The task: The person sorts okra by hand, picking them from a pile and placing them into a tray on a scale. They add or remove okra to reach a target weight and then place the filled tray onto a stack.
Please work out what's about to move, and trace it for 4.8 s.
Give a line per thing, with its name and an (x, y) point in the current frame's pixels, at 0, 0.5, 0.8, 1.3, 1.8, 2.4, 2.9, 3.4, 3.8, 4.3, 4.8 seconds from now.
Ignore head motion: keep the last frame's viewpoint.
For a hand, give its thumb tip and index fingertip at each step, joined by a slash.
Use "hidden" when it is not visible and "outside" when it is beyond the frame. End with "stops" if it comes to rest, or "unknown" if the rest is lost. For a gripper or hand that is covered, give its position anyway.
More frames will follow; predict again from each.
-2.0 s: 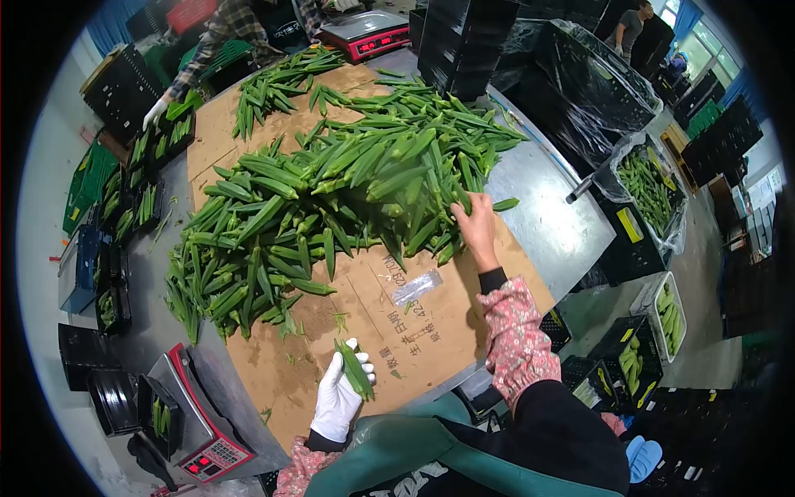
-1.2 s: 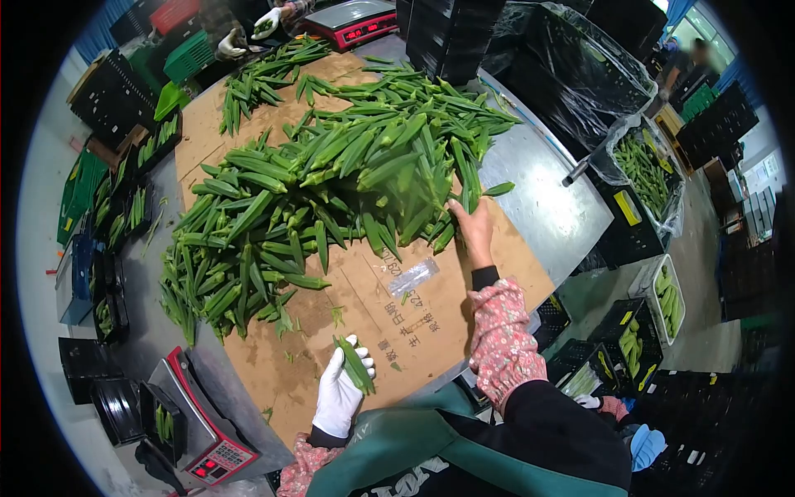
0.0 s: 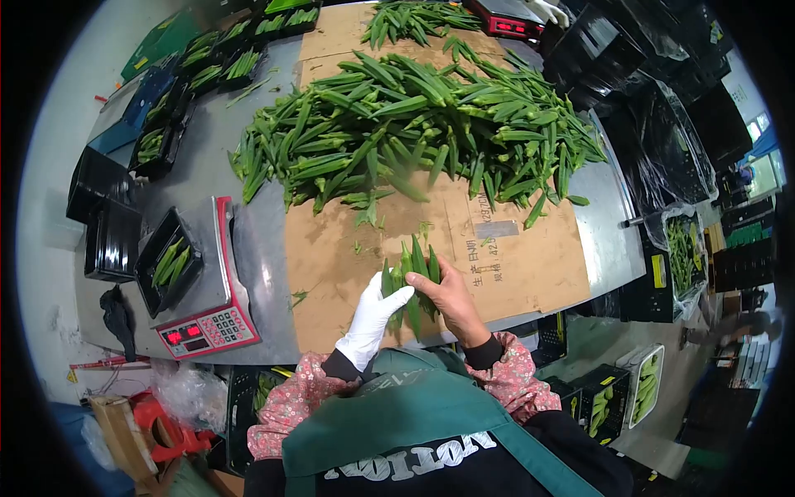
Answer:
small bunch of okra: (391, 293) (337, 289) (314, 275) (129, 246) (152, 258) (145, 269) hidden hidden hidden hidden hidden
small bunch of okra: (424, 276) (384, 279) (381, 271) (371, 268) (368, 264) (179, 221) (155, 278) hidden hidden hidden hidden
okra pod: hidden hidden hidden hidden hidden hidden hidden hidden hidden (438, 164) (388, 233)
left hand: (407, 288)/(405, 270) (328, 279)/(342, 269) (304, 269)/(318, 261) (134, 253)/(122, 236) (151, 273)/(137, 256) (133, 335)/(135, 326) (143, 362)/(144, 353) (125, 366)/(125, 356) (155, 327)/(168, 304) (357, 270)/(369, 268) (391, 234)/(404, 231)
right hand: (410, 274)/(410, 257) (369, 273)/(366, 271) (365, 266)/(364, 264) (352, 259)/(352, 259) (348, 260)/(350, 260) (172, 242)/(174, 226) (148, 235)/(146, 224) (281, 220)/(288, 220) (374, 260)/(379, 253) (444, 177)/(452, 185) (406, 246)/(412, 238)

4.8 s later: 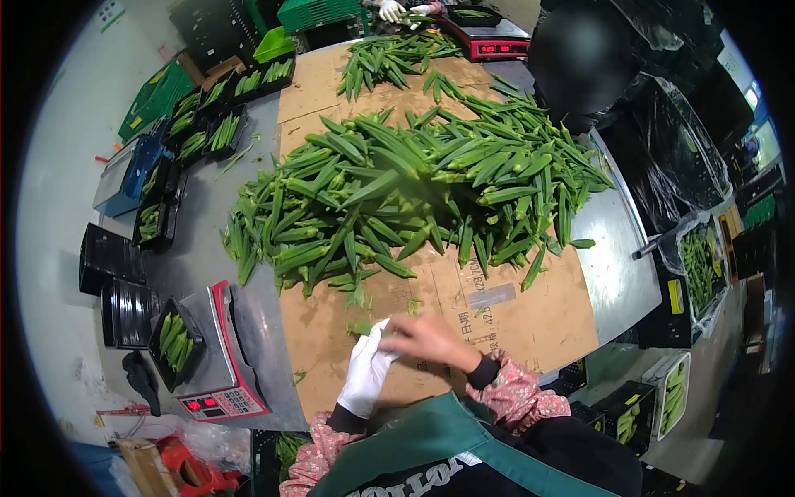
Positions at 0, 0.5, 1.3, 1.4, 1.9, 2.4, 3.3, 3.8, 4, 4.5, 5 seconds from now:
okra pod: (368, 328) (380, 335) (367, 323) (366, 333) (347, 360) (271, 356) hidden hidden hidden hidden hidden
pair of okra pods: hidden (441, 212) (407, 310) (400, 326) (376, 360) (279, 350) hidden hidden hidden hidden hidden
okra pod: hidden hidden hidden hidden hidden hidden hidden hidden hidden (378, 268) (318, 385)
left hand: (370, 329)/(386, 320) (371, 328)/(384, 329) (375, 324)/(385, 311) (370, 332)/(384, 316) (346, 360)/(367, 349) (274, 361)/(297, 343) (288, 377)/(305, 367) (311, 379)/(327, 370) (295, 382)/(311, 374) (310, 380)/(326, 375) (316, 373)/(332, 363)
right hand: (385, 344)/(393, 330) (428, 225)/(438, 215) (409, 312)/(396, 304) (399, 328)/(386, 317) (377, 358)/(366, 346) (270, 361)/(272, 341) (213, 330)/(216, 321) (340, 334)/(344, 327) (339, 341)/(344, 333) (390, 277)/(398, 263) (326, 373)/(331, 360)

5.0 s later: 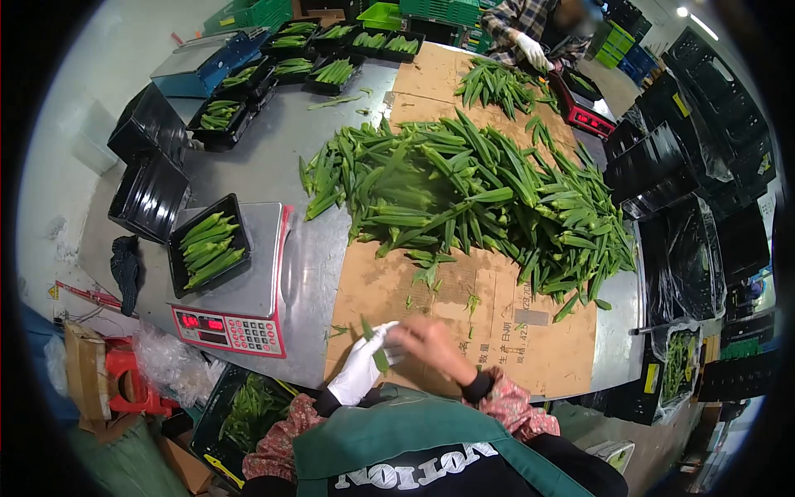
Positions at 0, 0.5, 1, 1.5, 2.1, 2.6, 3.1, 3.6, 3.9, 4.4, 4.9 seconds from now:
okra pod: (374, 344) (350, 344) (354, 345) (341, 343) (322, 346) (318, 355) (333, 346) (328, 345) (328, 350) (305, 346) (296, 346)
pair of okra pods: hidden (393, 231) (376, 329) (367, 326) (267, 282) (187, 248) (325, 316) (313, 307) (309, 286) (193, 246) hidden
left hand: (381, 331)/(395, 327) (357, 333)/(370, 327) (358, 334)/(368, 323) (355, 340)/(347, 314) (318, 331)/(335, 319) (319, 344)/(333, 332) (310, 329)/(321, 315) (314, 332)/(327, 319) (329, 337)/(345, 329) (301, 330)/(316, 322) (300, 334)/(319, 341)
right hand: (397, 334)/(401, 323) (399, 246)/(398, 223) (386, 328)/(381, 309) (370, 332)/(372, 328) (266, 289)/(271, 284) (193, 260)/(191, 244) (325, 327)/(332, 317) (312, 313)/(316, 318) (310, 297)/(316, 300) (196, 246)/(194, 232) (259, 226)/(269, 221)

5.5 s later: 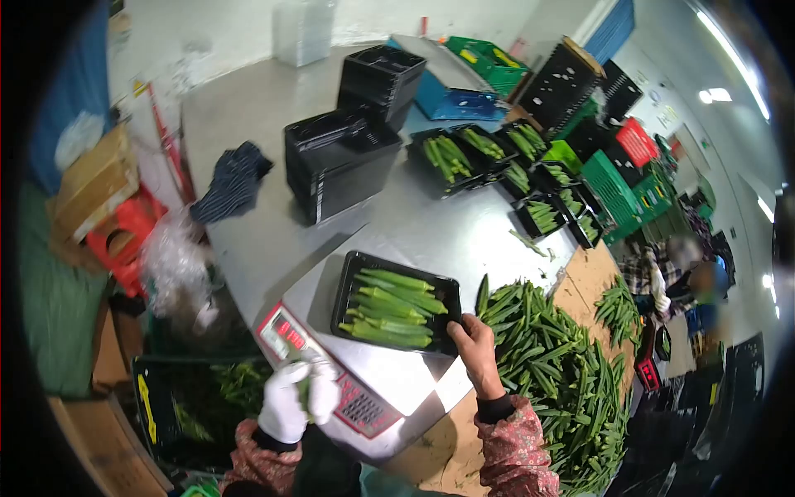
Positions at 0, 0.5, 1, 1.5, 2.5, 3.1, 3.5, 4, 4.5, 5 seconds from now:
black plastic tray: (396, 304) (518, 231) (493, 188) (463, 151) (392, 319) (386, 324) (386, 324) (391, 319) (465, 151) (450, 152)
okra pod: (304, 383) (240, 302) (242, 293) (225, 310) hidden (142, 261) (169, 323) (225, 279) (245, 267) (227, 238)
okra pod: hidden hidden hidden hidden hidden (165, 266) (172, 304) (238, 274) (260, 272) (242, 252)
left hand: (299, 364)/(320, 387) (215, 261)/(231, 255) (223, 264)/(232, 258) (204, 282)/(214, 274) (389, 340)/(401, 326) (138, 244)/(154, 230) (155, 293)/(163, 283) (220, 259)/(226, 250) (251, 259)/(252, 248) (231, 230)/(242, 225)
right hand: (451, 324)/(450, 324) (543, 260)/(540, 263) (523, 217)/(518, 219) (487, 174)/(487, 177) (442, 363)/(446, 359) (504, 372)/(494, 370) (469, 369)/(470, 361) (442, 345)/(446, 336) (477, 172)/(475, 174) (465, 243)/(455, 247)

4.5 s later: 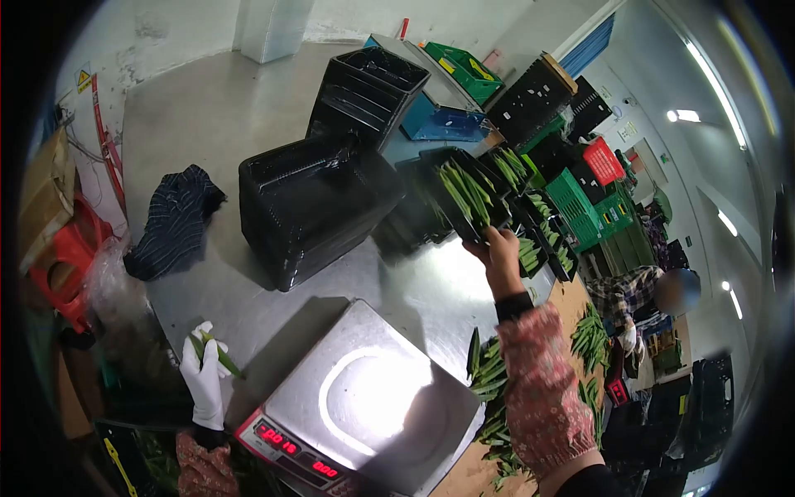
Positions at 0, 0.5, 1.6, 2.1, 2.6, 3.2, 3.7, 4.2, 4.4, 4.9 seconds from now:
black plastic tray: (470, 196) (444, 189) stops
black plastic tray: (320, 189) (320, 189) (309, 180) (355, 306) (413, 426) (390, 412) stops
okra pod: (202, 353) (177, 343) (484, 488) outside outside outside outside outside outside hidden
okra pod: (224, 359) (201, 361) (490, 493) outside outside outside outside outside outside hidden
bunch of long okra pods: hidden hidden hidden hidden hidden (553, 496) outside outside outside outside
left hand: (209, 342)/(208, 325) (181, 332)/(194, 320) (354, 228)/(343, 220) unknown
right hand: (485, 226)/(480, 227) (489, 334)/(472, 334) outside unknown

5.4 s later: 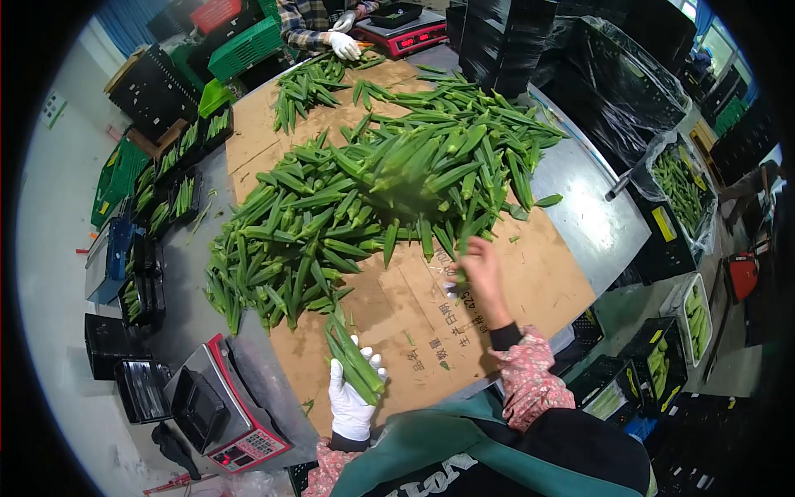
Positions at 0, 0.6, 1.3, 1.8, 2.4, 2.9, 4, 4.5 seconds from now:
bunch of long okra pods: (354, 363) (344, 373) (349, 371) (346, 384) (324, 396) (187, 444) (199, 418) (199, 418)
small bunch of okra: (463, 252) (410, 238) (398, 303) (386, 360) (349, 374) (180, 414) (185, 400) (185, 400)
left hand: (331, 360)/(353, 340) (324, 369)/(342, 352) (328, 370)/(347, 353) (328, 384)/(353, 371) (310, 398)/(324, 383) (181, 447)/(174, 433) (251, 424)/(259, 413) (260, 406)/(269, 395)
right hand: (462, 257)/(469, 239) (393, 255)/(409, 246) (397, 319)/(384, 306) (381, 355)/(369, 359) (337, 384)/(334, 373) (168, 427)/(174, 413) (328, 331)/(332, 334) (258, 284)/(234, 274)

